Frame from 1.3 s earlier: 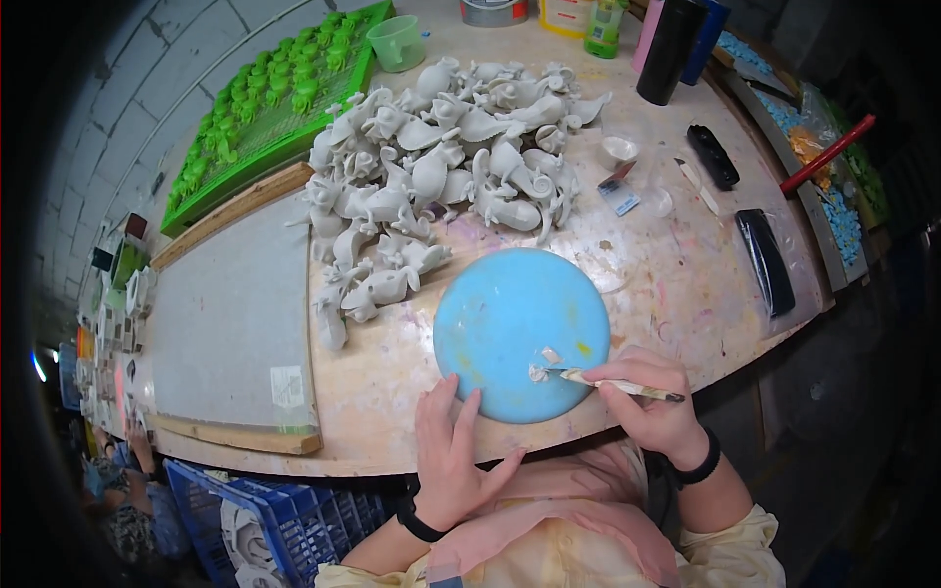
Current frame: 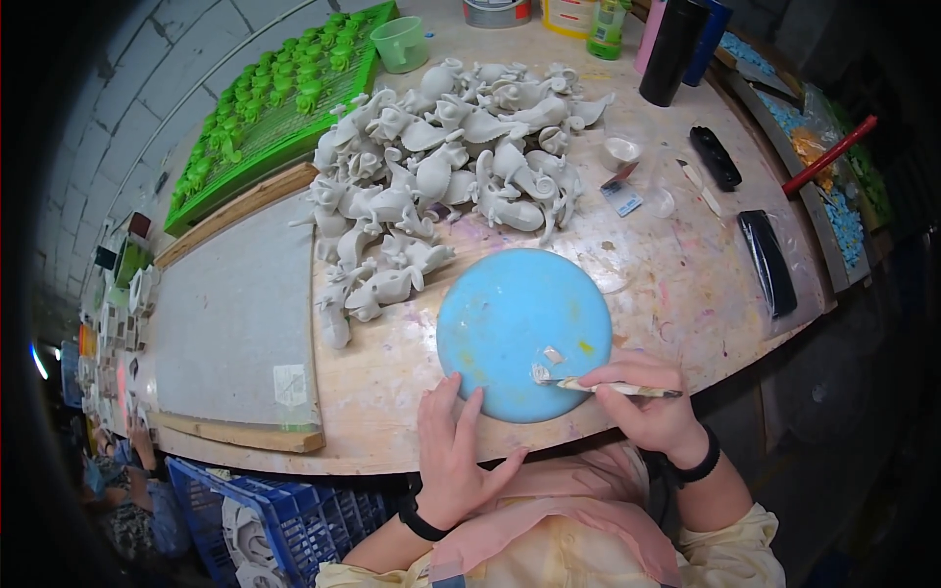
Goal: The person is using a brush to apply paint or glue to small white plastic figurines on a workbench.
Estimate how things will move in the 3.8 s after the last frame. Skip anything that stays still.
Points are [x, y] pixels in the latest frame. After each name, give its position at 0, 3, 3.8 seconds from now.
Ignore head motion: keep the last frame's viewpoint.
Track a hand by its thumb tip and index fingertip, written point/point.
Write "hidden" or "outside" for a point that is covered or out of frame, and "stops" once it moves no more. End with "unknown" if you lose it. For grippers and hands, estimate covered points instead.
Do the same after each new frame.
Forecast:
craft knife with white wrapped handle: [615, 388] [614, 391] [610, 423]
right hand: [598, 390]/[585, 380] [604, 390]/[593, 381] [612, 425]/[599, 409]

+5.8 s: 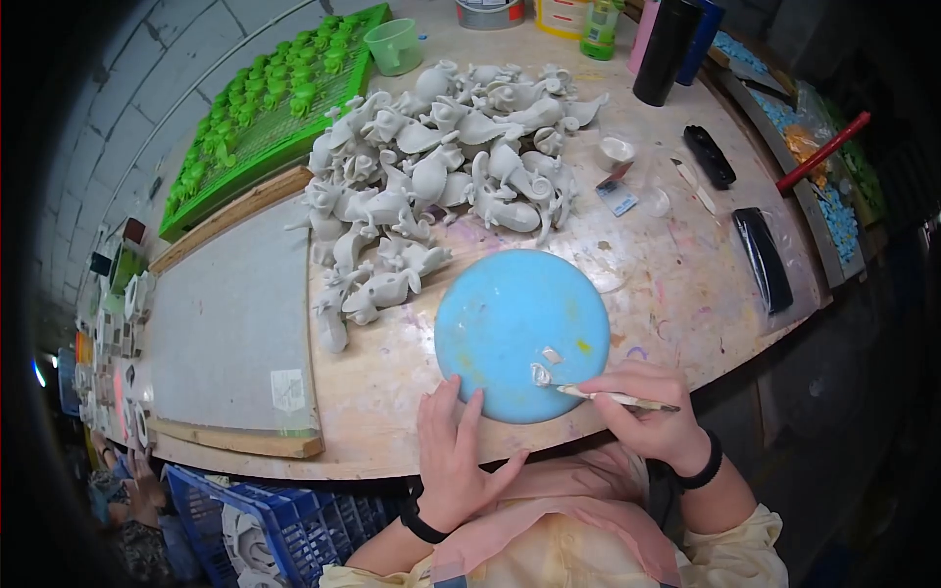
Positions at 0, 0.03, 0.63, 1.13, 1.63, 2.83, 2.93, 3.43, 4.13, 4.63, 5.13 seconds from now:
craft knife with white wrapped handle: [615, 397] [615, 394] [610, 399] [608, 397] [607, 394] [603, 427] [603, 429] [629, 406] [606, 430] [635, 406] [670, 392]
left hand: [517, 451]/[479, 392] [517, 451]/[479, 392] [515, 450]/[476, 394] [519, 450]/[477, 392] [519, 450]/[477, 393] [513, 450]/[476, 393] [512, 451]/[476, 392] [510, 451]/[477, 393] [508, 448]/[475, 392] [506, 441]/[477, 391] [502, 429]/[481, 397]
right hand: [597, 397]/[583, 384] [600, 396]/[587, 382] [605, 396]/[592, 384] [602, 395]/[589, 383] [599, 392]/[587, 380] [608, 434]/[598, 419] [609, 436]/[599, 421] [638, 401]/[618, 392] [605, 447]/[598, 424] [635, 409]/[619, 390] [672, 390]/[663, 372]

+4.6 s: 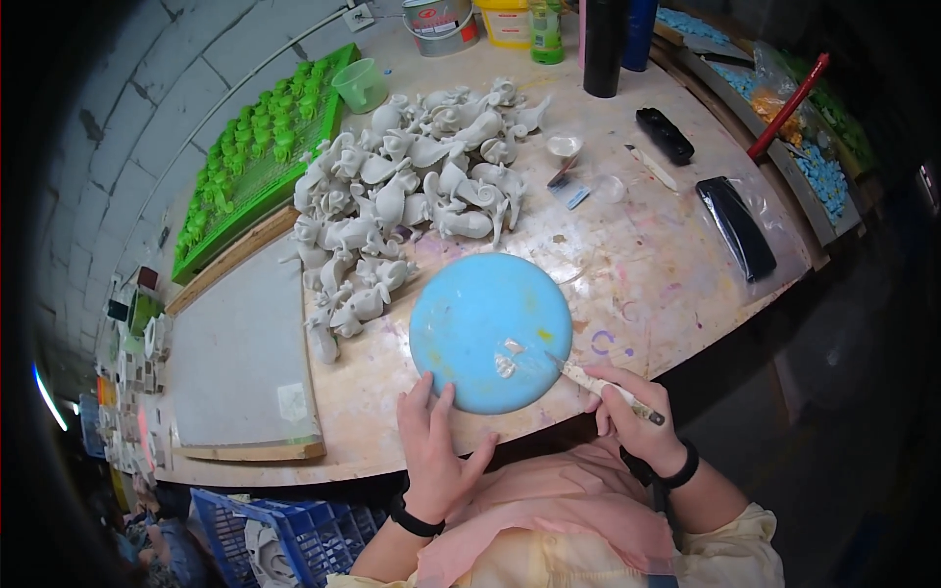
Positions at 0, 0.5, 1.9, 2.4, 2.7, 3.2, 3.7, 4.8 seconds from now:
craft knife with white wrapped handle: [607, 391] [646, 374] [633, 337] [635, 339] [648, 339] [586, 410] [576, 405] [529, 441]
white figurine with long curved tail: [322, 337] [322, 337] [306, 320] [301, 338] [337, 390] [412, 424] [424, 427] [431, 429]
left hand: [488, 437]/[450, 389] [480, 424]/[453, 394] [309, 340]/[292, 328] [322, 351]/[293, 334] [362, 400]/[347, 374] [412, 446]/[426, 422] [429, 447]/[430, 405] [442, 449]/[438, 405]
right hand: [607, 394]/[589, 376] [647, 372]/[636, 354] [636, 339]/[622, 311] [634, 340]/[619, 310] [644, 339]/[629, 315] [566, 407]/[561, 389] [555, 400]/[553, 387] [510, 443]/[502, 423]

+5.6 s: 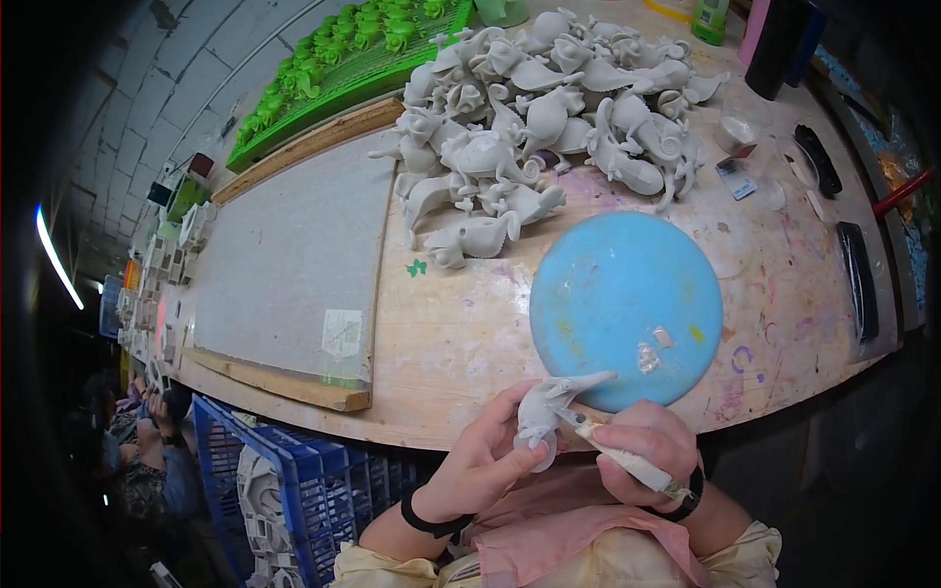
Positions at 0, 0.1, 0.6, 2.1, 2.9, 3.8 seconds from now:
craft knife with white wrapped handle: [623, 456] [627, 457] [628, 456] [632, 454] [647, 448] [706, 425]
right hand: [596, 456]/[599, 431] [597, 453]/[599, 429] [597, 454]/[597, 428] [601, 451]/[601, 424] [620, 453]/[619, 425] [681, 407]/[685, 392]

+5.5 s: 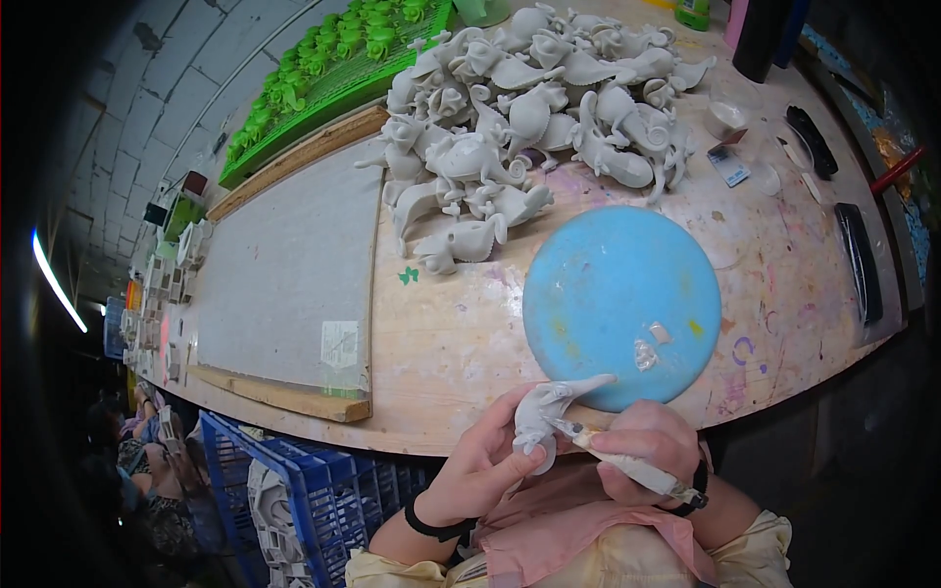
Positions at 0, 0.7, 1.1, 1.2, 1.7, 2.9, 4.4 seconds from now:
craft knife with white wrapped handle: [629, 463] [629, 463] [627, 461] [628, 461] [632, 461] [711, 419] [644, 450]
left hand: [553, 451]/[552, 387] [549, 450]/[547, 388] [548, 451]/[544, 388] [547, 449]/[543, 387] [545, 448]/[542, 387] [532, 444]/[539, 392] [537, 446]/[554, 403]
right hand: [592, 458]/[595, 441] [592, 459]/[593, 439] [592, 458]/[593, 438] [595, 458]/[596, 436] [597, 461]/[599, 437] [679, 403]/[682, 388] [610, 442]/[613, 419]

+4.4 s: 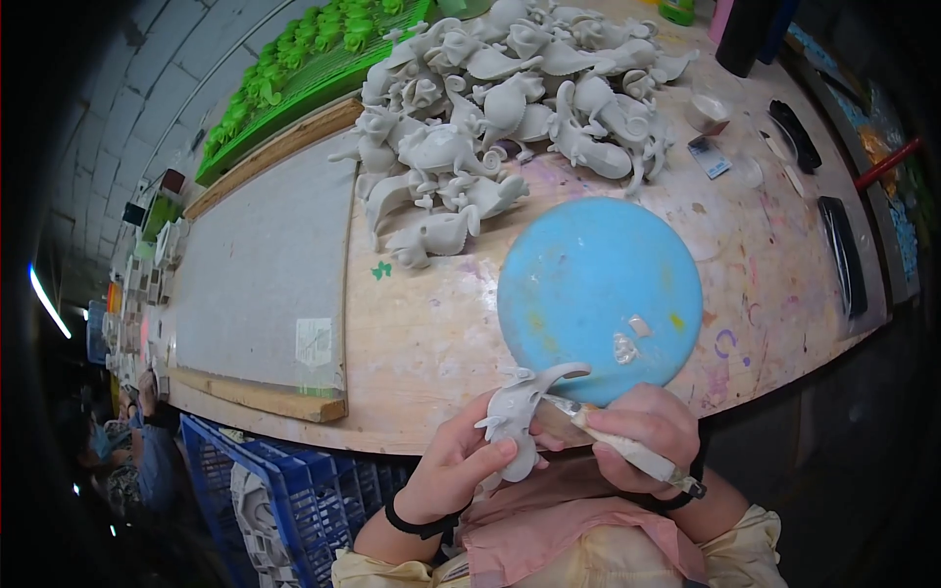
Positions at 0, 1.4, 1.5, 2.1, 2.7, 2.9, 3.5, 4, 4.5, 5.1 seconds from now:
craft knife with white wrapped handle: [626, 445] [636, 441] [636, 441] [634, 442] [634, 442] [637, 440] [668, 414] [643, 435] [610, 474] [604, 467]
white figurine with long curved tail: [513, 416] [511, 416] [511, 416] [513, 415] [514, 415] [514, 414] [520, 423] [531, 436] [521, 421] [521, 421]
right hand: [591, 438]/[593, 415] [595, 436]/[597, 407] [595, 436]/[597, 407] [598, 435]/[599, 409] [595, 436]/[597, 407] [597, 438]/[597, 410] [633, 426]/[649, 389] [603, 434]/[627, 405] [575, 477]/[579, 452] [574, 459]/[571, 443]

